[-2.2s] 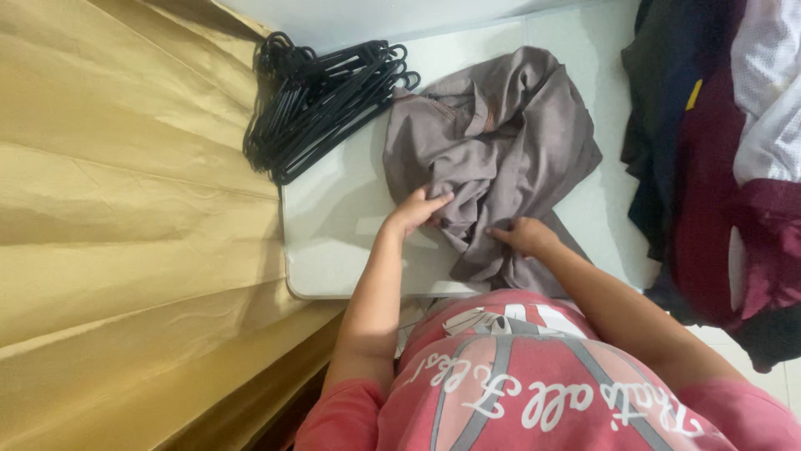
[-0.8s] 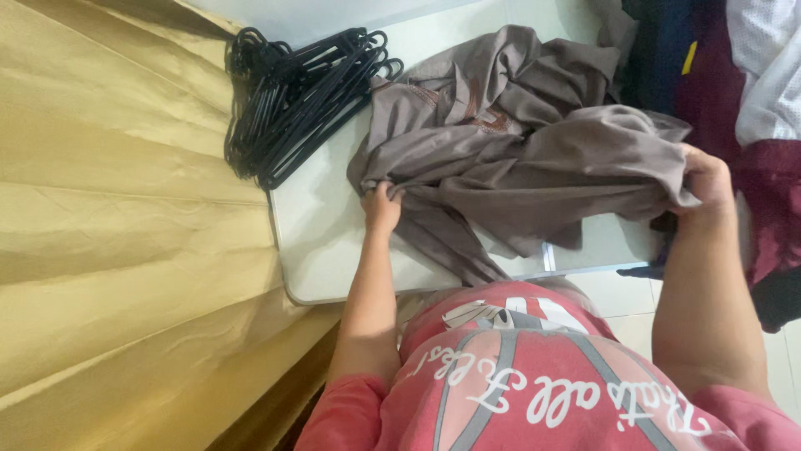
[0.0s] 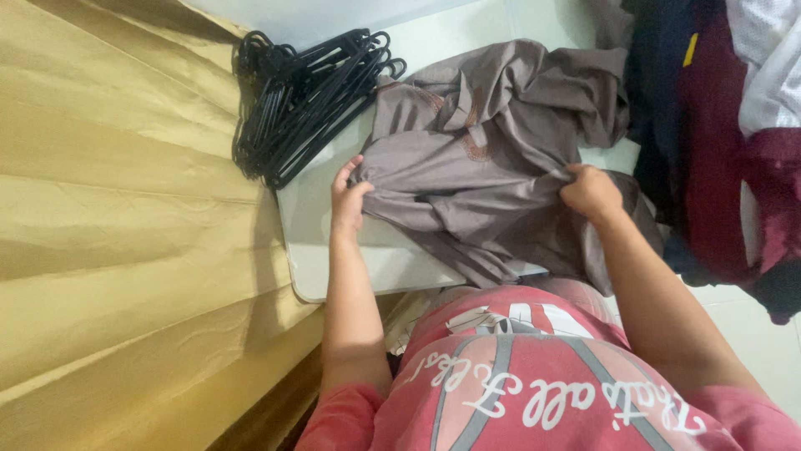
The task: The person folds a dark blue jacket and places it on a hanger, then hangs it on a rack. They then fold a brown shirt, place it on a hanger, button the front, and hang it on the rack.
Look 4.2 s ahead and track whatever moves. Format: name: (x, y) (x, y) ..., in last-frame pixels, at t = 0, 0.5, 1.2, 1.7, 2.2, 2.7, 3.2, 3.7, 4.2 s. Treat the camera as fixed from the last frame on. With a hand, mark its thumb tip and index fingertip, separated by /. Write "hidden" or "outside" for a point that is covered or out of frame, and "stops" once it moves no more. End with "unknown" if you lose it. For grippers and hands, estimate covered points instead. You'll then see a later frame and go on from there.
brown embroidered shirt: (501, 160) (489, 192) (479, 214) (495, 215) (489, 181) (484, 183) (469, 183) (470, 192) (465, 190)
left hand: (371, 188)/(363, 160) (387, 218)/(365, 199) (369, 204)/(363, 196) (396, 178)/(385, 164) (378, 150)/(357, 137) (385, 183)/(372, 177) (294, 150)/(280, 138) (399, 240)/(364, 252) (341, 203)/(342, 196)
right hand: (572, 191)/(571, 166) (555, 197)/(567, 176) (530, 162)/(523, 150) (566, 109)/(565, 103) (532, 114)/(540, 86) (511, 204)/(506, 163) (514, 208)/(506, 169) (531, 231)/(574, 200) (580, 172)/(592, 150)

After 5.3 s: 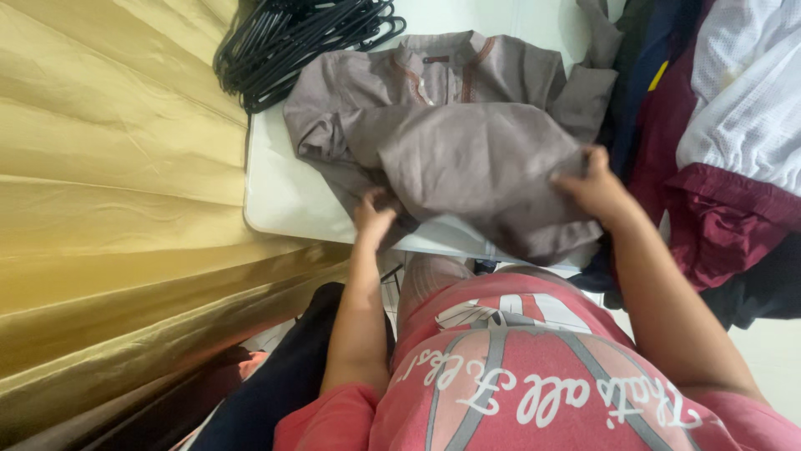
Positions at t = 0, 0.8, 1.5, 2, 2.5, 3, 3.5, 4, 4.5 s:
brown embroidered shirt: (457, 144) (450, 153) (449, 168) (454, 168) (452, 170) (454, 174) (448, 182) (446, 177) (446, 169)
left hand: (392, 213)/(379, 189) (415, 201)/(398, 193) (369, 252)/(358, 257) (391, 229)/(388, 217) (392, 205)/(380, 194) (384, 226)/(376, 222) (380, 255)/(365, 254) (416, 187)/(403, 142) (398, 168)/(374, 127)
right hand: (554, 179)/(583, 151) (528, 197)/(538, 201) (552, 219)/(560, 217) (520, 248)/(519, 246) (506, 212)/(520, 182) (556, 180)/(593, 173) (578, 143)/(599, 133) (451, 118)/(446, 98) (487, 82)/(487, 72)

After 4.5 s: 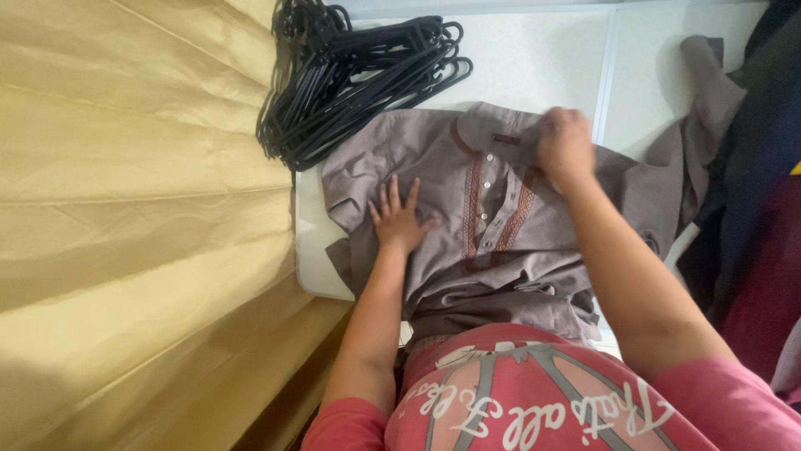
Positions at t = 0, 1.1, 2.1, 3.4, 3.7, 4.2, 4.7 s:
brown embroidered shirt: (494, 225) (478, 228) (469, 219) (449, 219) stops
black plastic hanger: hidden hidden hidden (344, 57) (340, 52) (404, 72) (535, 109)
left hand: (441, 221)/(415, 176) (405, 221)/(377, 199) (424, 233)/(383, 173) (419, 233)/(377, 169) (418, 233)/(377, 169) (414, 233)/(372, 169) (410, 233)/(367, 170)
right hand: (547, 130)/(548, 117) (550, 200)/(586, 156) (485, 250)/(491, 223) (360, 51)/(352, 48) (356, 43)/(351, 44) (417, 54)/(421, 40) (557, 96)/(565, 90)

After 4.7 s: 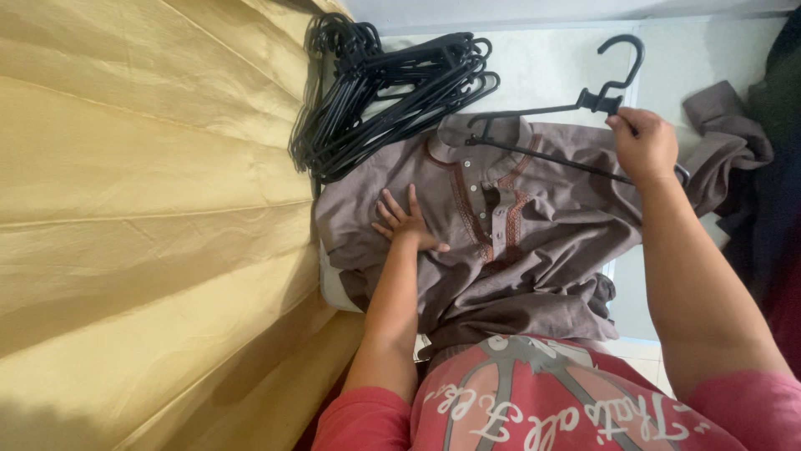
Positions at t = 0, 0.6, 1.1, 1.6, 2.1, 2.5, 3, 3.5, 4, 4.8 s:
brown embroidered shirt: (488, 232) (491, 236) (487, 235) (482, 227) (488, 225) (499, 232) (502, 236) (501, 235) (502, 233) (542, 195)
black plastic hanger: (586, 132) (521, 128) (473, 148) (467, 149) (467, 131) (472, 136) (473, 139) (465, 130) (473, 137) (579, 57)
left hand: (447, 249)/(406, 184) (451, 250)/(407, 184) (450, 249)/(407, 184) (455, 188)/(432, 169) (457, 155)/(443, 141) (504, 184)/(507, 177) (504, 186)/(501, 184) (490, 178)/(494, 171) (469, 185)/(452, 168) (528, 186)/(516, 157)
right hand: (610, 120)/(618, 114) (537, 113)/(538, 109) (490, 136)/(489, 129) (485, 143)/(485, 134) (489, 141)/(486, 134) (529, 149)/(525, 141) (569, 173)/(564, 165) (533, 163)/(534, 140) (533, 183)/(547, 164) (661, 74)/(670, 66)

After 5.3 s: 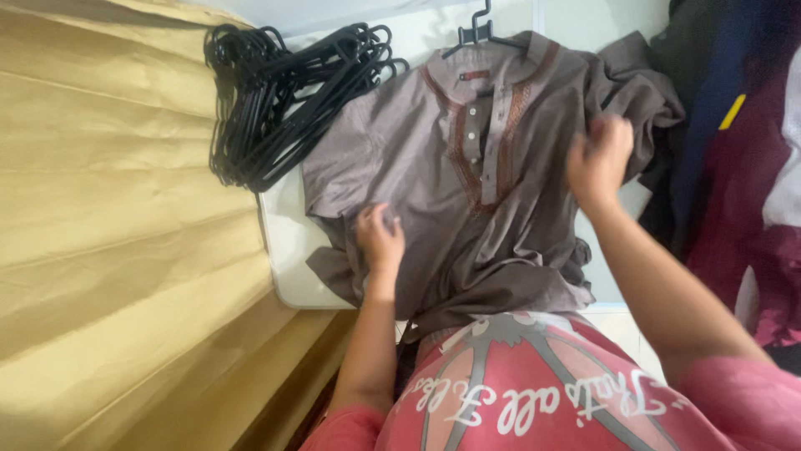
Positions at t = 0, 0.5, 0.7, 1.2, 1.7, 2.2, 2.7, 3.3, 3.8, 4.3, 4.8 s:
brown embroidered shirt: (476, 188) (474, 198) (479, 224) (471, 235) (488, 251) (506, 262) (529, 287) (534, 297) (526, 263) (541, 300) (506, 227)
left hand: (395, 220)/(384, 205) (384, 271)/(363, 262) (369, 262)/(361, 252) (404, 334)/(382, 312) (413, 330)/(397, 323) (445, 373)/(412, 325) (417, 331)/(392, 332) (542, 321)/(518, 302) (490, 300)/(483, 283) (458, 385)/(455, 361) (433, 302)/(420, 291)
right hand: (583, 140)/(596, 130) (572, 256)/(572, 248) (645, 230)/(650, 222) (586, 345)/(573, 303) (595, 293)/(575, 291) (612, 297)/(598, 282) (704, 296)/(672, 283) (675, 306)/(650, 301) (711, 313)/(681, 300) (700, 382)/(717, 334) (611, 282)/(611, 267)

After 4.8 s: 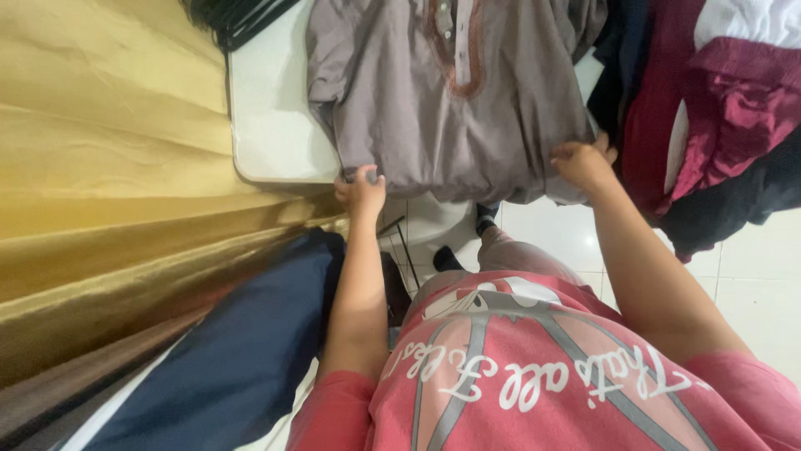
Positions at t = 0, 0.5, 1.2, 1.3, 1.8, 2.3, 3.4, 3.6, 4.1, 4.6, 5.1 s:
brown embroidered shirt: (461, 100) (453, 102) (440, 92) (440, 89) (450, 75) (454, 76) (452, 81) (451, 81) (451, 79) (450, 82) (456, 71)
left hand: (384, 178)/(373, 168) (336, 183)/(329, 171) (439, 145)/(425, 108) (444, 138)/(429, 99) (454, 136)/(459, 113) (451, 90)/(448, 86) (451, 96)/(450, 94) (452, 95)/(445, 98) (449, 95)/(442, 97) (445, 99)/(439, 98) (450, 101)/(449, 94)
right hand: (553, 163)/(555, 151) (578, 172)/(588, 165) (465, 136)/(466, 132) (460, 125)/(461, 122) (446, 95)/(460, 99) (459, 101)/(465, 100) (459, 97)/(460, 99) (455, 99)/(457, 101) (454, 97)/(457, 98) (454, 96)/(453, 100) (449, 74)/(469, 73)

